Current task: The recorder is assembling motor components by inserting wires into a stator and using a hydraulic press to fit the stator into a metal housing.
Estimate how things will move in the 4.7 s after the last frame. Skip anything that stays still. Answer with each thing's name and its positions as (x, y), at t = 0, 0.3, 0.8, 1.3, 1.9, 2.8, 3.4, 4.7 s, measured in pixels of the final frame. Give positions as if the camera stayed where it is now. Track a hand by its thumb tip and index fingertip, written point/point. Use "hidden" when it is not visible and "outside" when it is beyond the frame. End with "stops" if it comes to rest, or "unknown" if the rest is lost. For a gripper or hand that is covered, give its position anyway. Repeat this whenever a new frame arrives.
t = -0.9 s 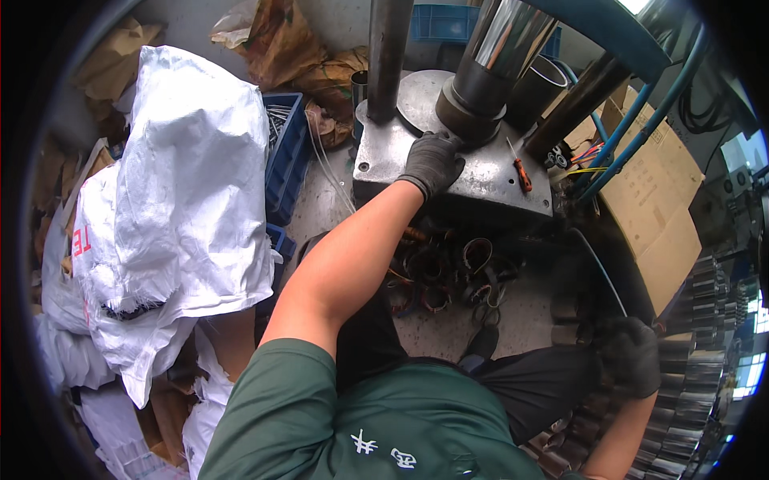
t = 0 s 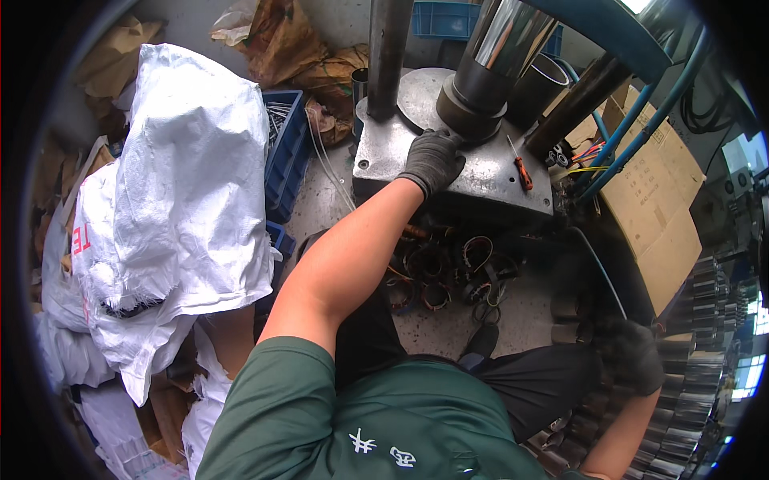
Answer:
shiny steel motor housing: (505, 42) (505, 42) (505, 42) (505, 42) (505, 42) (505, 42) (505, 42) (530, 167)
cylindrical metal press die: (469, 110) (469, 110) (469, 110) (469, 110) (469, 110) (469, 110) (469, 110) (506, 98)
press lever with ball knob: (604, 275) (605, 272) (604, 277) (638, 237) (643, 227) (639, 226) (620, 264) (650, 312)
orange-handled screwdriver: (521, 170) (521, 170) (521, 170) (521, 170) (525, 151) stops
left hand: (459, 156)/(455, 143) (462, 156)/(458, 143) (473, 161)/(469, 145) (507, 190)/(512, 167) (521, 168)/(524, 145) (443, 233)/(459, 198) (522, 183)/(519, 165) (454, 109)/(458, 110)
right hand: (616, 338)/(610, 326) (620, 336)/(614, 323) (615, 342)/(607, 329) (694, 213)/(695, 206) (683, 181)/(687, 190) (684, 185)/(686, 192) (647, 296)/(658, 285) (483, 212)/(489, 189)

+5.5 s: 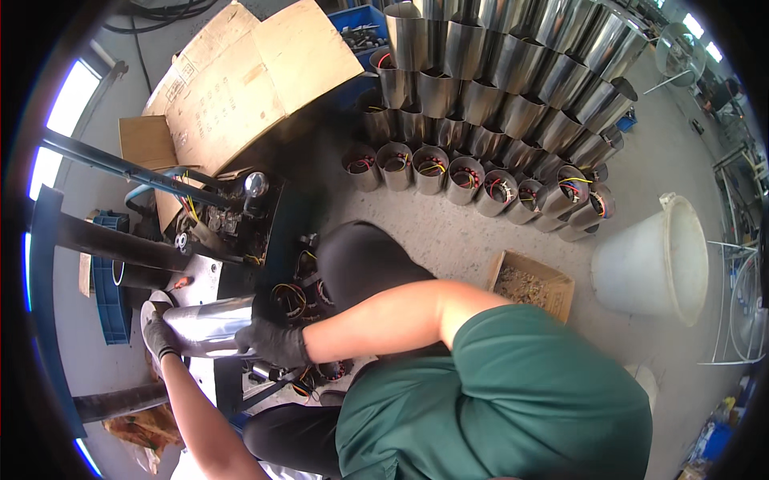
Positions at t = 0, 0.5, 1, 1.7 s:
shiny steel motor housing: (217, 328) (446, 142) (566, 179) hidden
cylindrical metal press die: (167, 324) (196, 309) (205, 297) (200, 317)
left hand: (151, 306)/(161, 311) (150, 292)/(156, 302) (159, 275)/(159, 281) (155, 335)/(163, 325)
right hand: (239, 347)/(239, 353) (427, 166)/(421, 168) (550, 181)/(558, 180) (469, 168)/(465, 157)

